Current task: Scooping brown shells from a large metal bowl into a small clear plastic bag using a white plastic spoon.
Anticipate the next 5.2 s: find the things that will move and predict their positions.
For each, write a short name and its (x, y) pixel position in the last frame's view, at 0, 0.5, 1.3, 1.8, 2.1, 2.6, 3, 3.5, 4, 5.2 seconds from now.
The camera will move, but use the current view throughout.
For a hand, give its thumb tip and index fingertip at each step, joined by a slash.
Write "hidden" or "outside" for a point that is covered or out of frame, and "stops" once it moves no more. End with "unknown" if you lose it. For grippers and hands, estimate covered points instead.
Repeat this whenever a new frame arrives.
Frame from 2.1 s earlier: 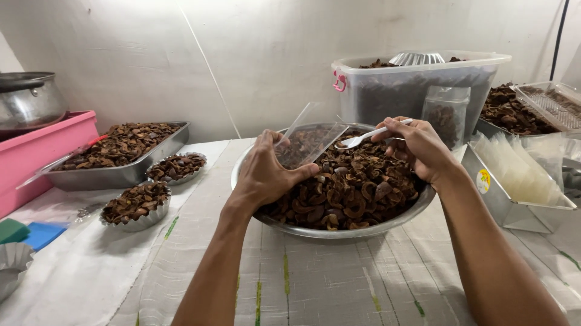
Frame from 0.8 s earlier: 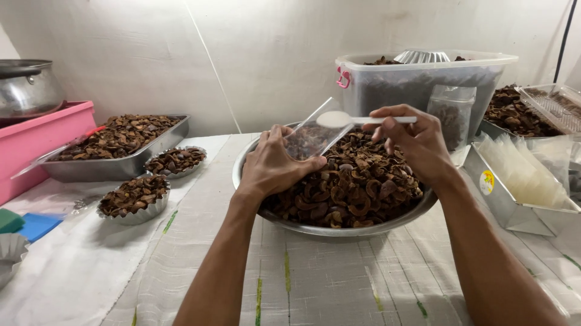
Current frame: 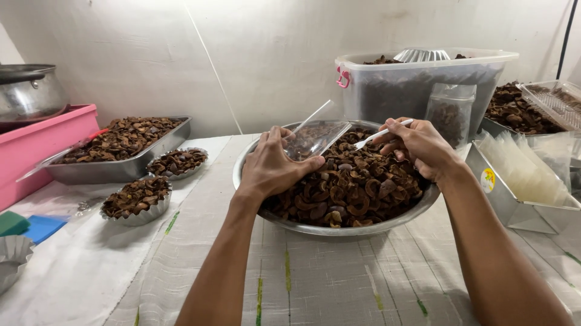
white plastic spoon: (378, 135) (383, 133) (400, 99) (408, 94) (402, 127) (382, 142) (392, 130) (401, 121) (391, 128) (384, 133)
right hand: (389, 119)/(381, 133) (400, 114)/(390, 127) (424, 84)/(411, 93) (430, 76)/(411, 90) (421, 98)/(406, 118) (387, 116)/(379, 138) (408, 104)/(395, 123) (420, 98)/(405, 115) (406, 104)/(393, 121) (396, 110)/(385, 129)

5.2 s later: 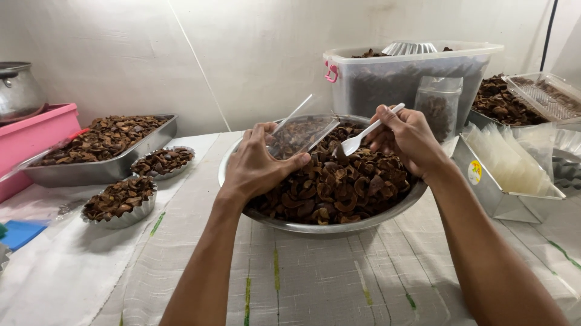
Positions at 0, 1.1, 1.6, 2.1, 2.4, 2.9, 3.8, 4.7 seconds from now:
white plastic spoon: (371, 128) (371, 127) (363, 130) (362, 129) (367, 124) (381, 109) (362, 104) (360, 133)
left hand: (308, 159)/(277, 130) (308, 159)/(277, 130) (307, 158)/(276, 131) (307, 159)/(277, 131) (306, 156)/(275, 129) (303, 155)/(266, 124) (307, 158)/(272, 127) (304, 157)/(272, 130)
right hand: (383, 104)/(373, 123) (382, 107)/(375, 123) (374, 113)/(370, 127) (373, 113)/(366, 127) (381, 108)/(373, 121) (400, 95)/(390, 105) (382, 92)/(372, 98) (372, 111)/(366, 129)

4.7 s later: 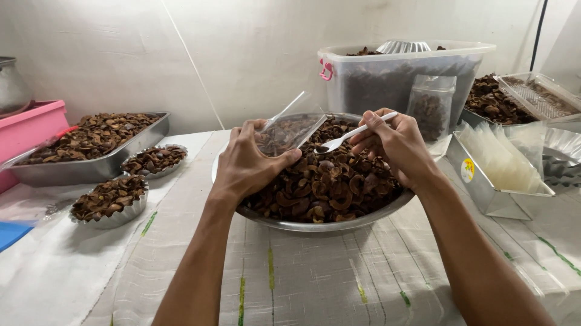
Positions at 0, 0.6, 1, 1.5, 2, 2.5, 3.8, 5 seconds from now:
white plastic spoon: (355, 131) (375, 110) (371, 109) (376, 117) (354, 133) (369, 126) (370, 111) (356, 131)
right hand: (367, 110)/(361, 127) (396, 93)/(385, 107) (390, 97)/(379, 107) (398, 94)/(382, 111) (363, 111)/(358, 129) (377, 104)/(371, 121) (390, 96)/(376, 109) (362, 110)/(356, 129)

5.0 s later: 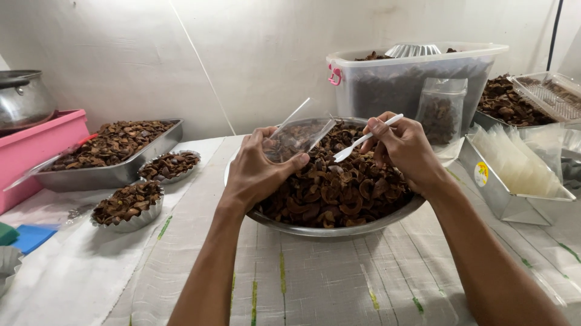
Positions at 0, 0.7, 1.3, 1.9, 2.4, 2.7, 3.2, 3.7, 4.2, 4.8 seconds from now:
white plastic spoon: (366, 137) (367, 138) (359, 140) (357, 140) (358, 144) (358, 140) (376, 120) (380, 114) (379, 115) (363, 139)
right hand: (371, 116)/(365, 134) (374, 117)/(368, 135) (367, 120)/(363, 137) (360, 124)/(357, 136) (362, 125)/(357, 142) (367, 122)/(359, 137) (394, 104)/(380, 118) (399, 100)/(384, 111) (396, 106)/(382, 112) (371, 118)/(364, 136)

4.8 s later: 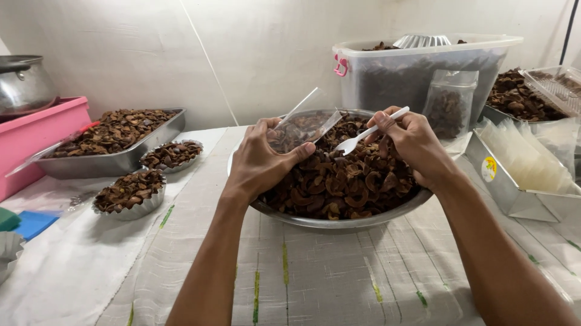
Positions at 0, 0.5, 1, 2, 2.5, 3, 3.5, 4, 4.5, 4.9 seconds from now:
white plastic spoon: (369, 131) (364, 134) (376, 126) (372, 112) (376, 130) (369, 128) (367, 130) (371, 126) (387, 107) (389, 106)
right hand: (378, 110)/(370, 128) (371, 115)/(365, 132) (389, 106)/(379, 123) (388, 105)/(376, 109) (383, 109)/(375, 127) (377, 108)/(368, 125) (373, 111)/(365, 126) (381, 107)/(370, 123) (407, 90)/(389, 105) (408, 91)/(389, 103)

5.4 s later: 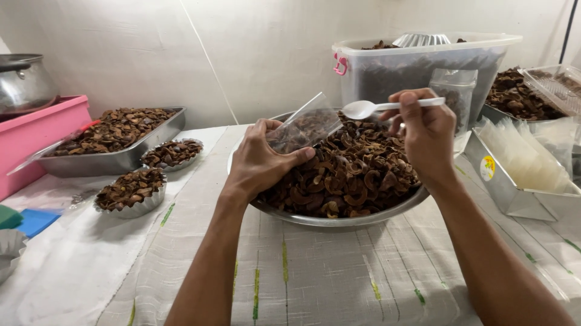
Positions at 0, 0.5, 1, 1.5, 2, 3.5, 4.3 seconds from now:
small clear plastic bag: (304, 127) (304, 126) (285, 126) (302, 130) (299, 133) (301, 129) (301, 129)
white plastic spoon: (390, 106) (380, 130) (367, 126) (378, 132) (372, 135) (389, 121) (373, 126)
left hand: (316, 154)/(285, 130) (314, 155)/(284, 131) (294, 155)/(268, 132) (312, 157)/(283, 134) (308, 155)/(279, 136) (315, 154)/(284, 134) (316, 153)/(284, 134)
right hand: (408, 92)/(390, 105) (382, 108)/(378, 127) (371, 101)/(366, 123) (387, 111)/(377, 131) (381, 114)/(370, 130) (402, 105)/(389, 117) (379, 113)/(372, 123)

